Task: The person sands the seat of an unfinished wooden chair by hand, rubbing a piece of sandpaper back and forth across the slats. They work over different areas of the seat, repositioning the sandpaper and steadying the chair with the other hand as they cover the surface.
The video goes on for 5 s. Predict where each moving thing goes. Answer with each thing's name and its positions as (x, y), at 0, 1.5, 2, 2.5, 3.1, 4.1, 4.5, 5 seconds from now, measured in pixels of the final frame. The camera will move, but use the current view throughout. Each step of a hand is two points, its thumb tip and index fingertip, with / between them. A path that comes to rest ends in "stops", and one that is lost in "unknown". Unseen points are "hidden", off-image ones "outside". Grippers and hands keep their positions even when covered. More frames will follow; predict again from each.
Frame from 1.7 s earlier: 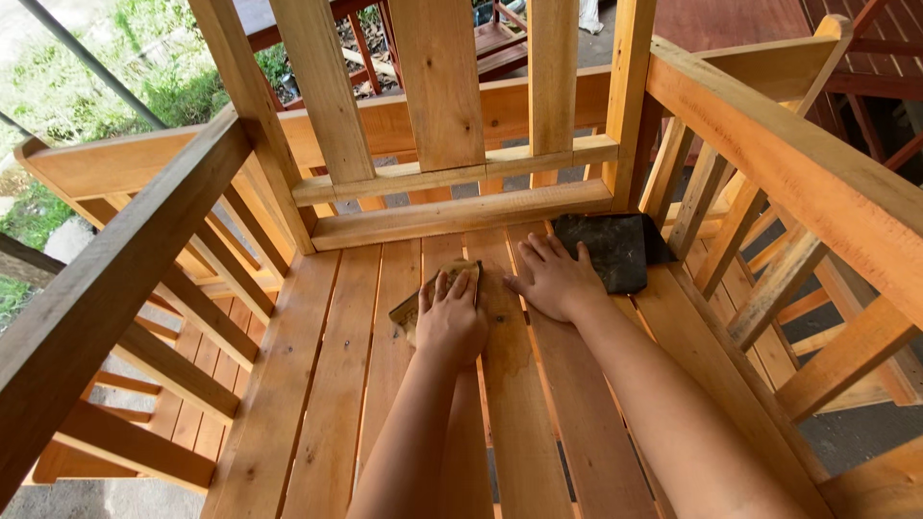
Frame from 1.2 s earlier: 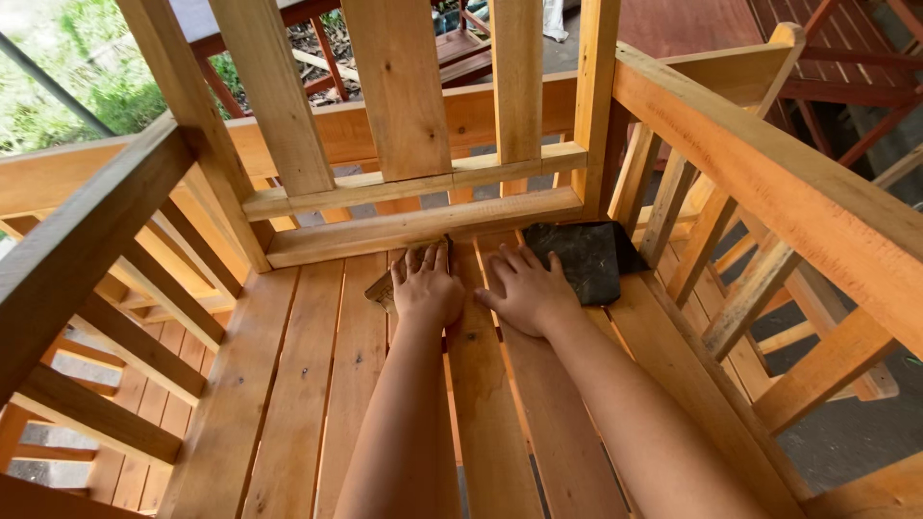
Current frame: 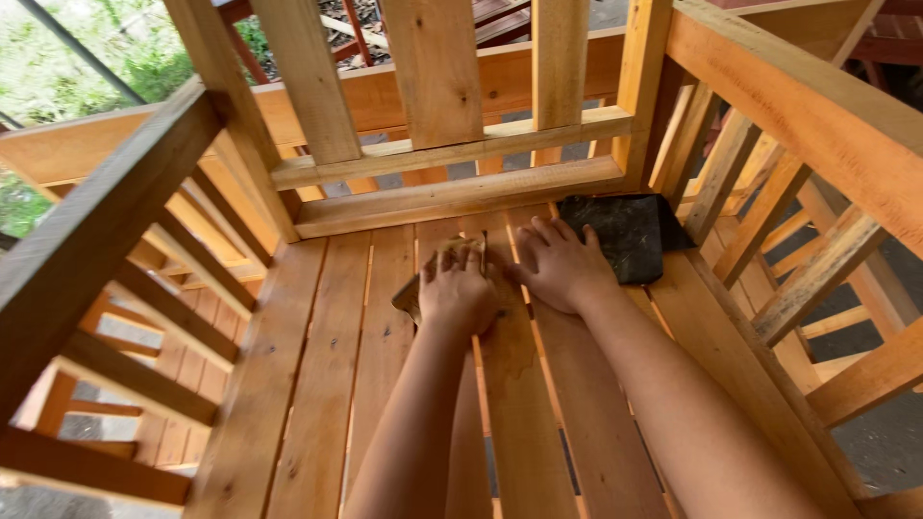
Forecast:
tan and black folded sandpaper: (437, 283) (443, 430) (429, 367) (326, 402) (321, 395) (323, 384) (457, 375) (422, 371)
left hand: (488, 263)/(474, 240) (513, 443)/(494, 390) (489, 368)/(470, 321) (385, 406)/(373, 354) (388, 405)/(378, 355) (365, 399)/(357, 358) (497, 403)/(496, 362) (457, 400)/(463, 350)
right hand: (508, 268)/(526, 226) (524, 356)/(538, 301) (527, 381)/(541, 321) (534, 375)/(548, 317) (544, 366)/(557, 310) (543, 376)/(553, 318) (543, 379)/(553, 318) (536, 376)/(551, 315)

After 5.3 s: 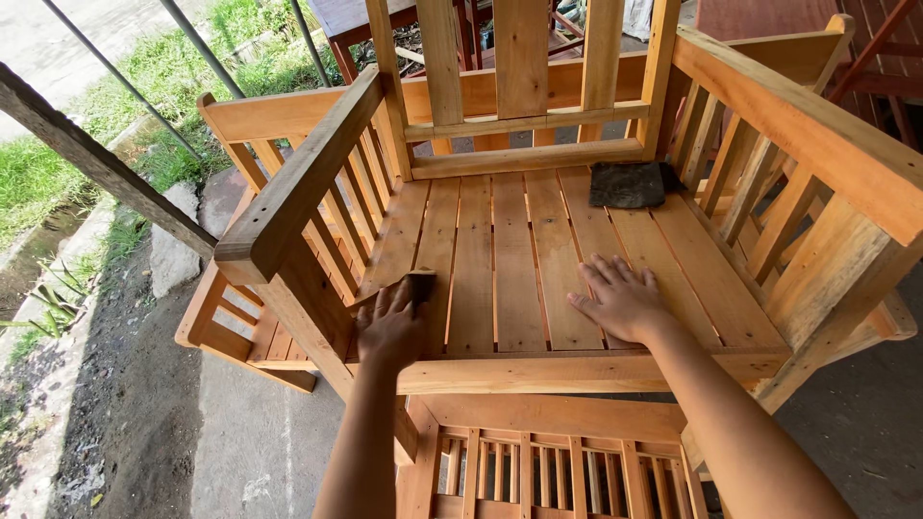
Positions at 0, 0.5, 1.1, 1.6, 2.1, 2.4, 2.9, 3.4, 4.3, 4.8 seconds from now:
tan and black folded sandpaper: (402, 294) (455, 289) (443, 292) (495, 292) (515, 287) (392, 298) (471, 289) (512, 290) (399, 295) (435, 292)
left hand: (440, 306)/(436, 284) (474, 313)/(471, 288) (457, 325)/(457, 297) (507, 313)/(503, 294) (544, 317)/(547, 283) (413, 308)/(409, 288) (485, 306)/(477, 285) (536, 313)/(537, 286) (418, 307)/(410, 286) (451, 308)/(442, 289)
right hand: (571, 299)/(584, 262) (570, 298)/(583, 261) (569, 296)/(581, 258) (565, 296)/(578, 258) (563, 297)/(579, 257) (565, 295)/(579, 256) (578, 289)/(582, 257) (581, 275)/(583, 254) (572, 282)/(580, 255) (566, 293)/(581, 257)

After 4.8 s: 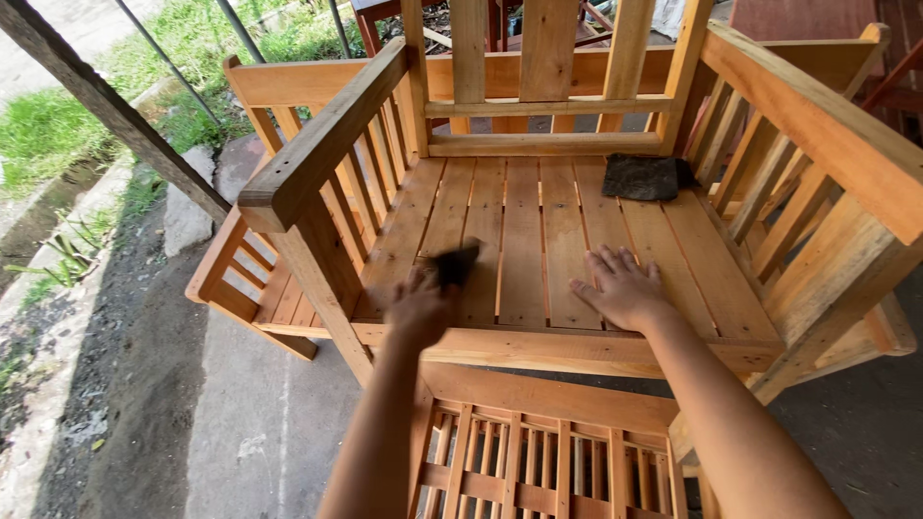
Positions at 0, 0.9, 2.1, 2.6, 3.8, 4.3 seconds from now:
tan and black folded sandpaper: (443, 271) (508, 282) (513, 285) (472, 280) (484, 288) (471, 308)
left hand: (457, 288)/(449, 270) (527, 307)/(531, 280) (531, 313)/(533, 286) (479, 308)/(490, 274) (517, 297)/(507, 268) (510, 321)/(504, 285)
right hand: (572, 284)/(590, 250) (548, 284)/(565, 258) (559, 286)/(574, 262) (556, 288)/(569, 262) (547, 306)/(562, 277) (545, 312)/(560, 280)

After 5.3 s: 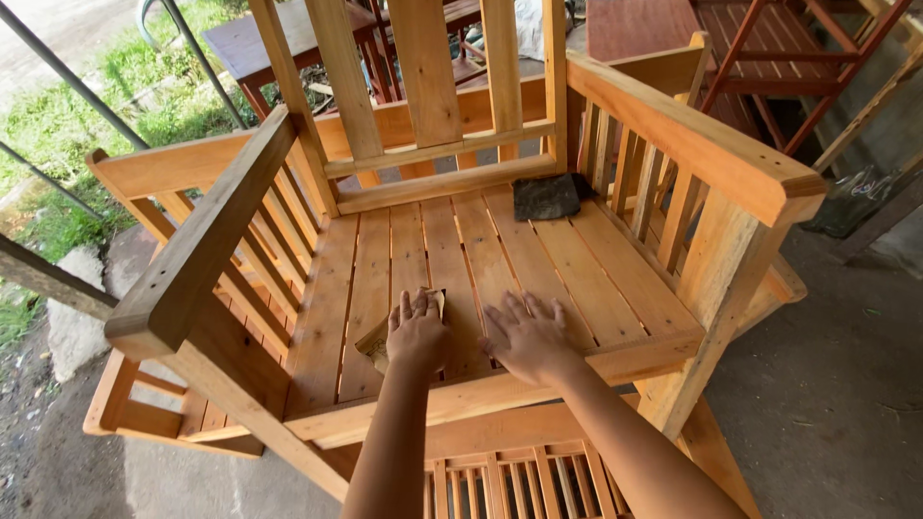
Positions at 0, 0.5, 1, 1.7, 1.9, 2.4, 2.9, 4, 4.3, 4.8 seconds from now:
tan and black folded sandpaper: (399, 330) (398, 326) (403, 365) (401, 366) (399, 323) (397, 369) (399, 365) (402, 332) (385, 382) (384, 360)
left hand: (444, 322)/(431, 293) (445, 310)/(433, 285) (451, 352)/(436, 325) (451, 349)/(436, 322) (443, 310)/(431, 282) (448, 357)/(433, 332) (449, 359)/(433, 330) (447, 324)/(438, 296) (432, 385)/(421, 356) (430, 353)/(409, 325)
right hand: (477, 342)/(488, 304) (478, 340)/(488, 303) (480, 341)/(489, 304) (478, 339)/(488, 302) (478, 340)/(488, 302) (474, 338)/(483, 302) (474, 336)/(485, 301) (476, 326)/(485, 292) (473, 328)/(484, 293) (464, 319)/(477, 286)

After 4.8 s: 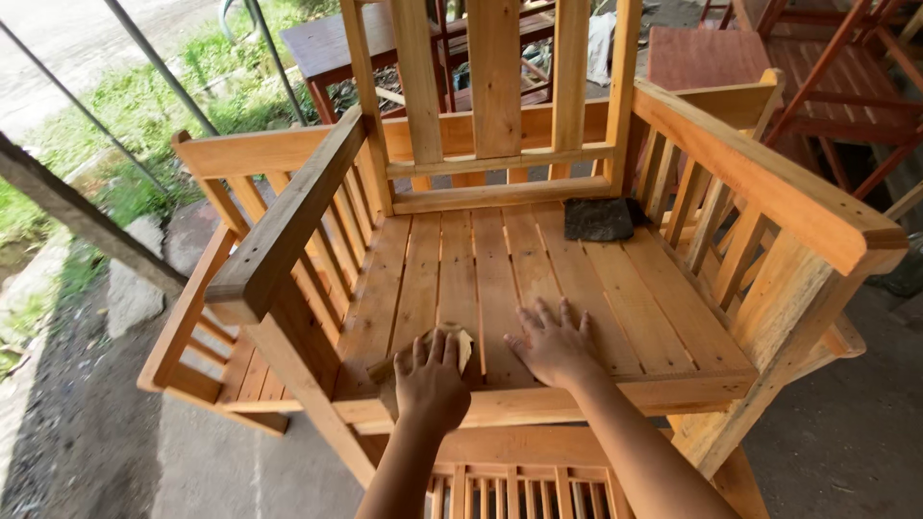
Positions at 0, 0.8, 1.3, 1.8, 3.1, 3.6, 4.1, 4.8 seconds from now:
tan and black folded sandpaper: (423, 362) (398, 372) (408, 334) (405, 332) (390, 379) (390, 355) (404, 328) (391, 329)
left hand: (468, 361)/(449, 331) (445, 378)/(432, 351) (449, 339)/(441, 315) (450, 330)/(440, 309) (432, 383)/(421, 355) (421, 370)/(401, 335) (439, 344)/(413, 319) (407, 347)/(399, 317)
right hand: (506, 332)/(521, 301) (495, 339)/(508, 308) (483, 333)/(496, 302) (479, 331)/(493, 300) (478, 329)/(489, 298) stops

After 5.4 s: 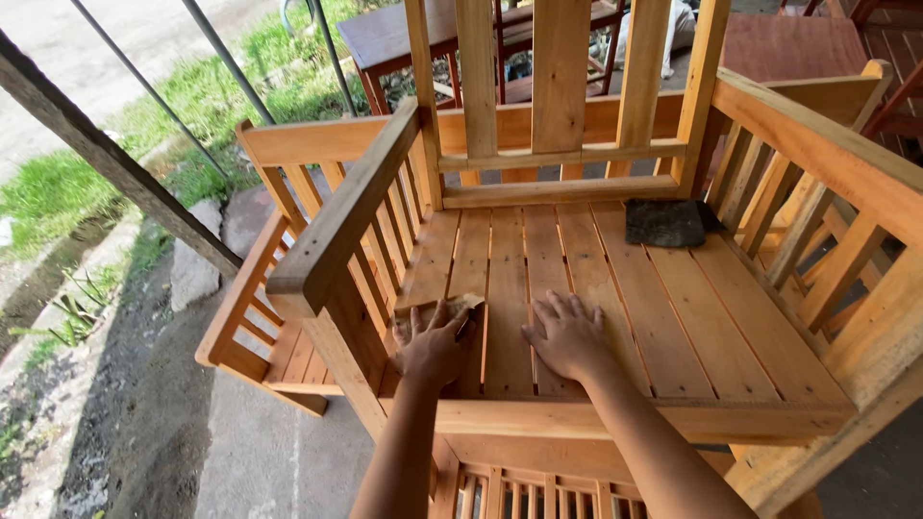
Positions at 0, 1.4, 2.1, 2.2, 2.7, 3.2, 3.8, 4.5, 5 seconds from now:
tan and black folded sandpaper: (437, 319) (430, 336) (430, 344) (428, 360) (434, 319) (443, 353) (435, 344) (432, 339) (440, 329)
left hand: (467, 333)/(458, 314) (445, 359)/(441, 328) (448, 364)/(437, 334) (443, 382)/(434, 351) (449, 346)/(443, 316) (440, 366)/(434, 337) (450, 373)/(449, 338) (439, 365)/(437, 333) (442, 349)/(441, 317)

